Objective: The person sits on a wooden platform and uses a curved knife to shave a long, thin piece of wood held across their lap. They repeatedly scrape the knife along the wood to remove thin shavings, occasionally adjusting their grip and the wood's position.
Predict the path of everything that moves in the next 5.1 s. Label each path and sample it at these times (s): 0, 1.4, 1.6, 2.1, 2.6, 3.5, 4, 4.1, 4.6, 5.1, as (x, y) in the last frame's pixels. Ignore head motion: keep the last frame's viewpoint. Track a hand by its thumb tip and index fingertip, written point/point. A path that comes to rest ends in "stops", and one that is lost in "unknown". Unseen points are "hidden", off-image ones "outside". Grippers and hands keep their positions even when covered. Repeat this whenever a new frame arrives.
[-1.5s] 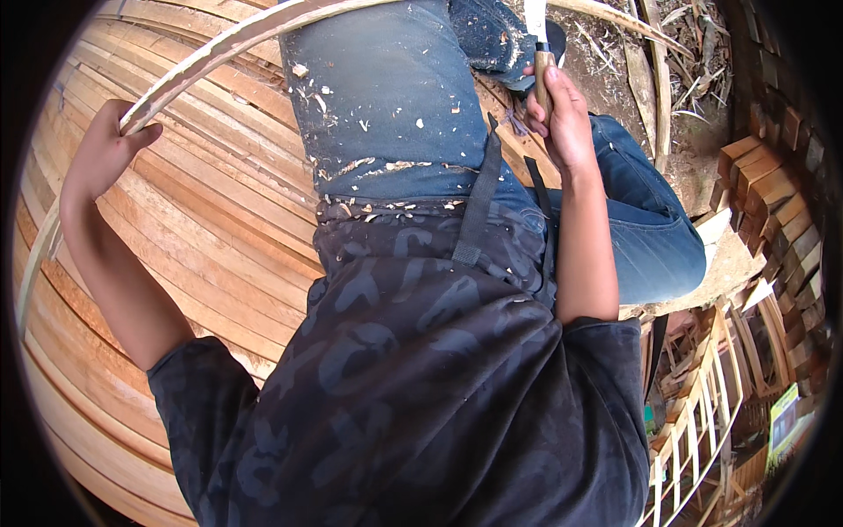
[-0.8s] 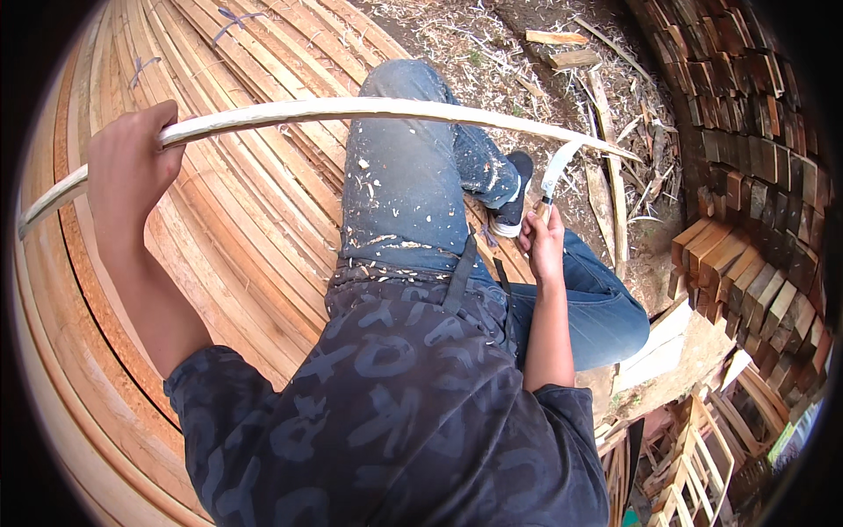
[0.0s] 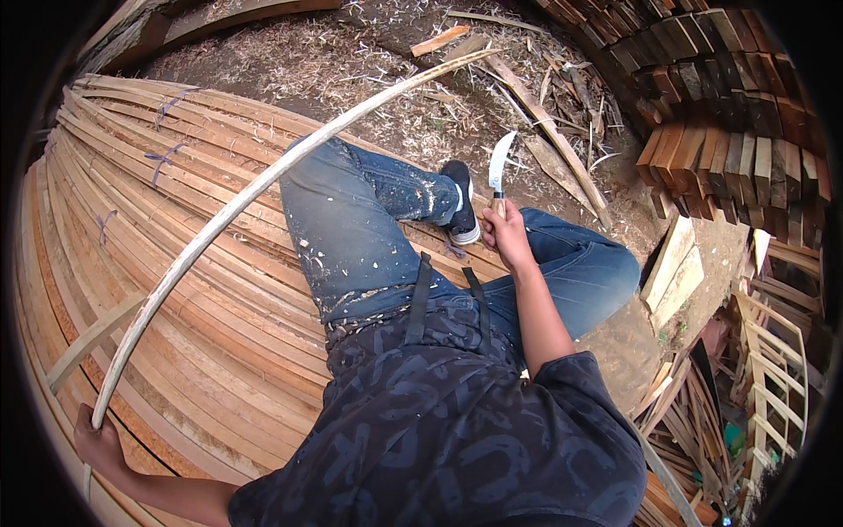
long thin wooden stick: (263, 180) (280, 235) (315, 226) (381, 208) (393, 236) (388, 239) (386, 241) (387, 242) (386, 240) (391, 232)
curved knife with wooden handle: (497, 184) (293, 226) (313, 225) (382, 215) (463, 155) (433, 185) (409, 190) (413, 189) (436, 171) (460, 164)
left hand: (91, 404)/(93, 423) (244, 355)/(223, 380) (284, 332)/(277, 351) (353, 301)/(344, 309) (376, 322)/(365, 327) (366, 315)/(368, 321) (366, 317)/(365, 324) (368, 318)/(365, 327) (350, 305)/(369, 342) (361, 303)/(365, 345)
right hand: (483, 210)/(489, 209) (325, 245)/(349, 235) (339, 238)/(364, 227) (408, 230)/(422, 220) (464, 174)/(493, 184) (445, 196)/(471, 189) (419, 205)/(450, 193) (429, 202)/(460, 195) (448, 192)/(474, 199) (458, 175)/(486, 181)

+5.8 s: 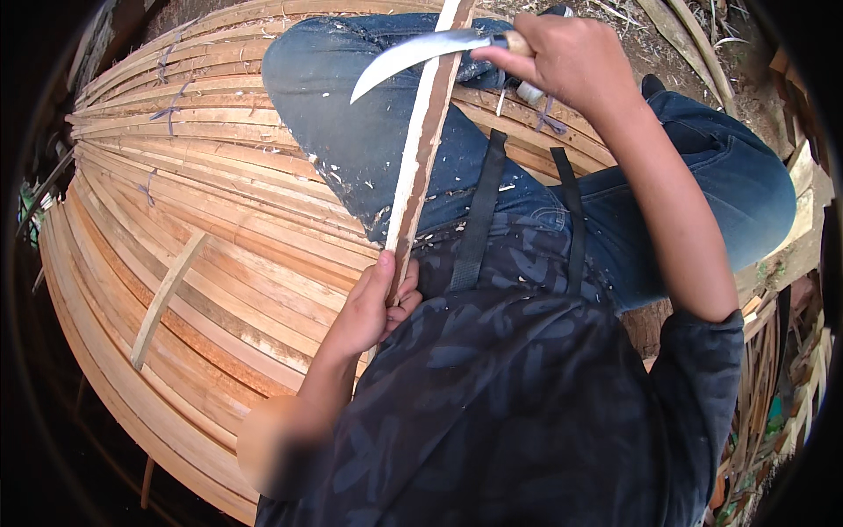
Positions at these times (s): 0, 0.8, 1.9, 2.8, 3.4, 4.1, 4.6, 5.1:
long thin wooden stick: (428, 119) (443, 107) (440, 133) (440, 140) (436, 140) (441, 123) stops
curved knife with wooden handle: (461, 41) hidden (481, 81) (456, 104) (488, 47) (547, 9) (498, 9) (472, 34)
left hand: (382, 242)/(401, 295) (394, 248)/(409, 298) (420, 242)/(426, 250) (417, 244)/(431, 242) (414, 249)/(428, 241) (412, 251)/(428, 240) (416, 253)/(430, 240) (416, 257)/(426, 250)
right hand: (495, 36)/(541, 30) outside/(638, 8) (491, 98)/(540, 94) (476, 113)/(528, 102) (498, 67)/(549, 60) (538, 18)/(586, 34) (515, 26)/(563, 31) outside/(572, 11)

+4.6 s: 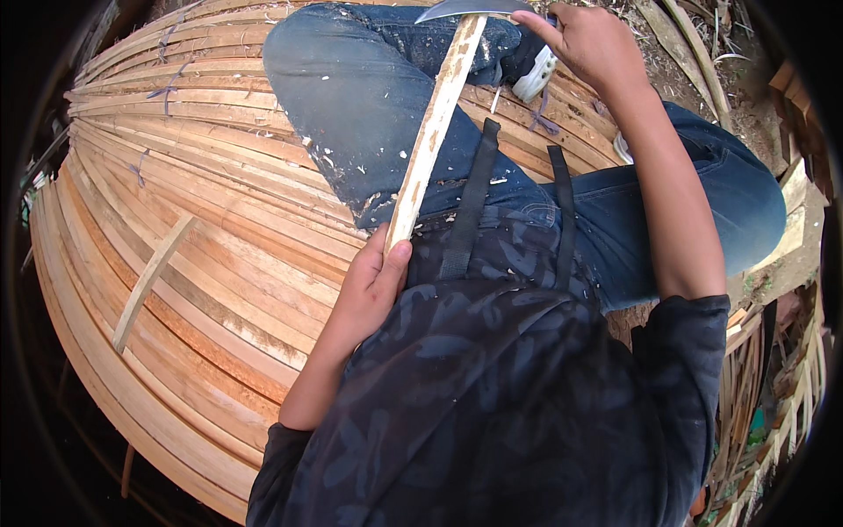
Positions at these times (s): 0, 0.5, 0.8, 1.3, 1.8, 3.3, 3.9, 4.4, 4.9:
long thin wooden stick: (440, 111) (438, 110) (433, 111) (430, 122) (433, 123) (421, 112) stops
curved knife with wooden handle: (501, 5) (473, 28) (454, 44) (519, 18) hidden (476, 18) hidden hidden hidden
left hand: (403, 241)/(417, 229) (402, 244)/(413, 238) (396, 234)/(400, 255) (396, 226)/(398, 266) (405, 227)/(399, 264) (394, 233)/(392, 255) (391, 220)/(390, 248) (397, 214)/(393, 242) (398, 212)/(398, 238)
right hand: (516, 23)/(563, 31) outside/(574, 12) (465, 56)/(519, 62) (528, 37)/(577, 49) (553, 11)/(595, 41) (509, 11)/(553, 27) (548, 8)/(584, 35) outside/(571, 27) outside/(563, 22)

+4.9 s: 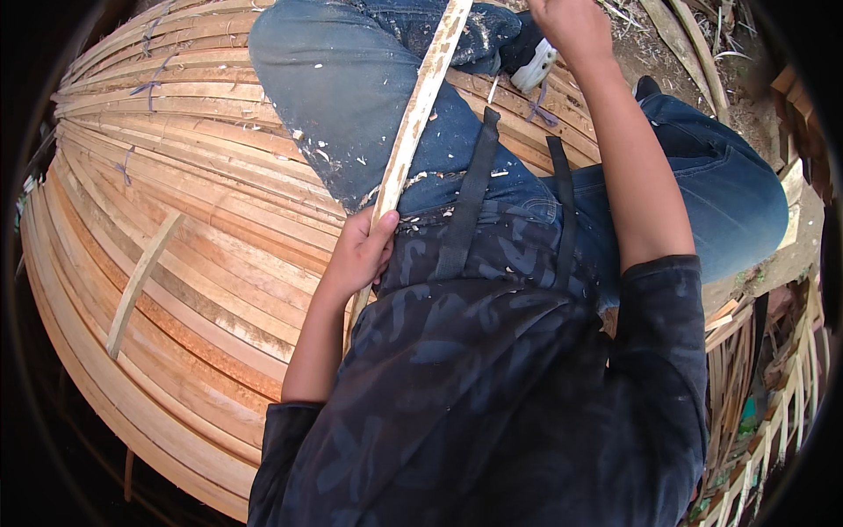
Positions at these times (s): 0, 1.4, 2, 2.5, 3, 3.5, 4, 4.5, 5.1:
long thin wooden stick: (421, 101) (424, 87) (428, 92) (423, 98) (432, 86) (432, 85) (434, 78) (437, 89) (418, 105)
left hand: (394, 207)/(394, 233) (393, 200)/(390, 227) (399, 201)/(401, 223) (399, 201)/(401, 225) (402, 200)/(403, 223) (399, 199)/(402, 223) (402, 203)/(400, 224) (406, 210)/(400, 228) (376, 197)/(388, 235)
right hand: outside/(570, 13) outside/(589, 15) outside/(582, 3) outside/(574, 1) outside outside/(625, 3) outside outside outside/(577, 38)

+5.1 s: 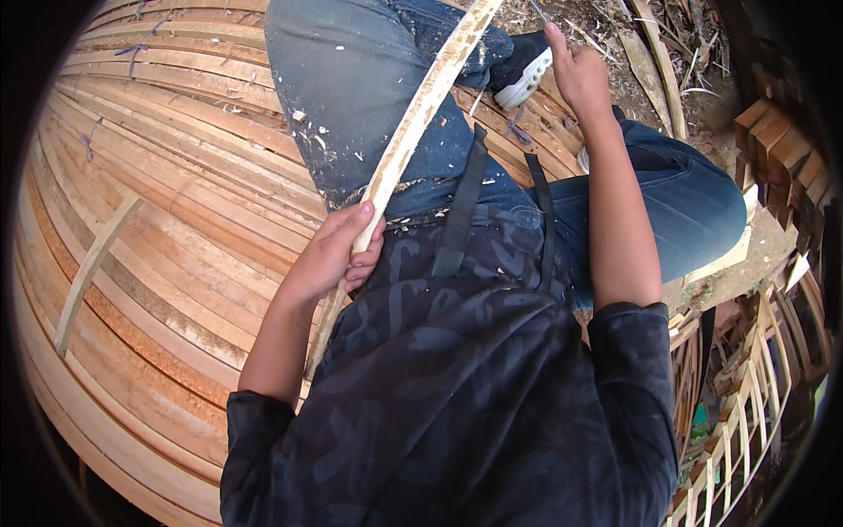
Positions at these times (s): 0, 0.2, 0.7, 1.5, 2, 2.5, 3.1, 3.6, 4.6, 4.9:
long thin wooden stick: (421, 109) (424, 114) (429, 119) (422, 131) (419, 135) (425, 133) (416, 131) (425, 126) stops
curved knife with wooden handle: (540, 13) (468, 43) (513, 37) (493, 73) (492, 73) (476, 68) (534, 55) (505, 82) (482, 51) (516, 35)
right hand: (543, 28)/(563, 67) (484, 61)/(521, 93) (517, 61)/(555, 91) (499, 89)/(545, 103) (496, 99)/(540, 115) (469, 98)/(520, 108) (537, 79)/(570, 100) (511, 108)/(541, 119) (522, 79)/(533, 77) (559, 60)/(562, 59)

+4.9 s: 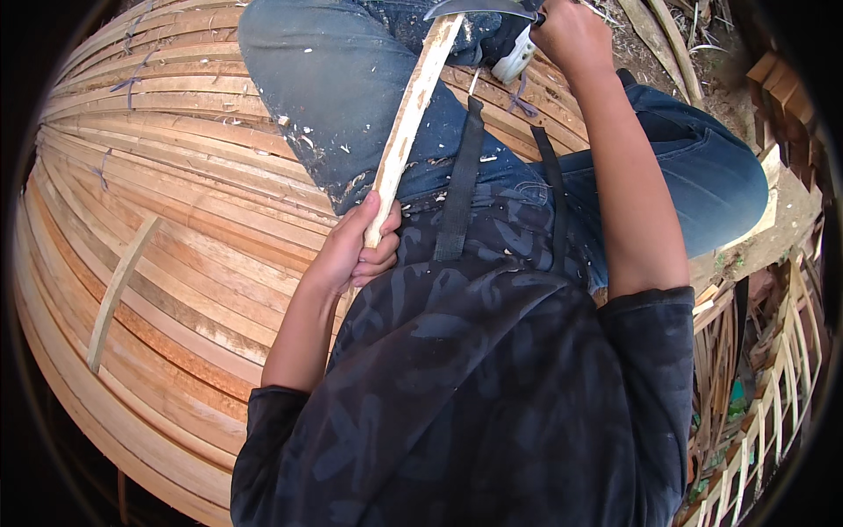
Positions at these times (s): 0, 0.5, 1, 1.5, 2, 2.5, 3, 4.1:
long thin wooden stick: (411, 109) (410, 116) (415, 91) (421, 66) outside outside outside outside
curved knife with wooden handle: (501, 7) (457, 33) (583, 11) (515, 27) (533, 19) (670, 66) outside (618, 26)
right hand: (550, 26)/(553, 25) (512, 54)/(524, 50) (575, 33)/(590, 34) (539, 56)/(554, 56) (540, 46)/(554, 44) (662, 70)/(658, 87) (620, 23)/(621, 29) (618, 42)/(626, 45)

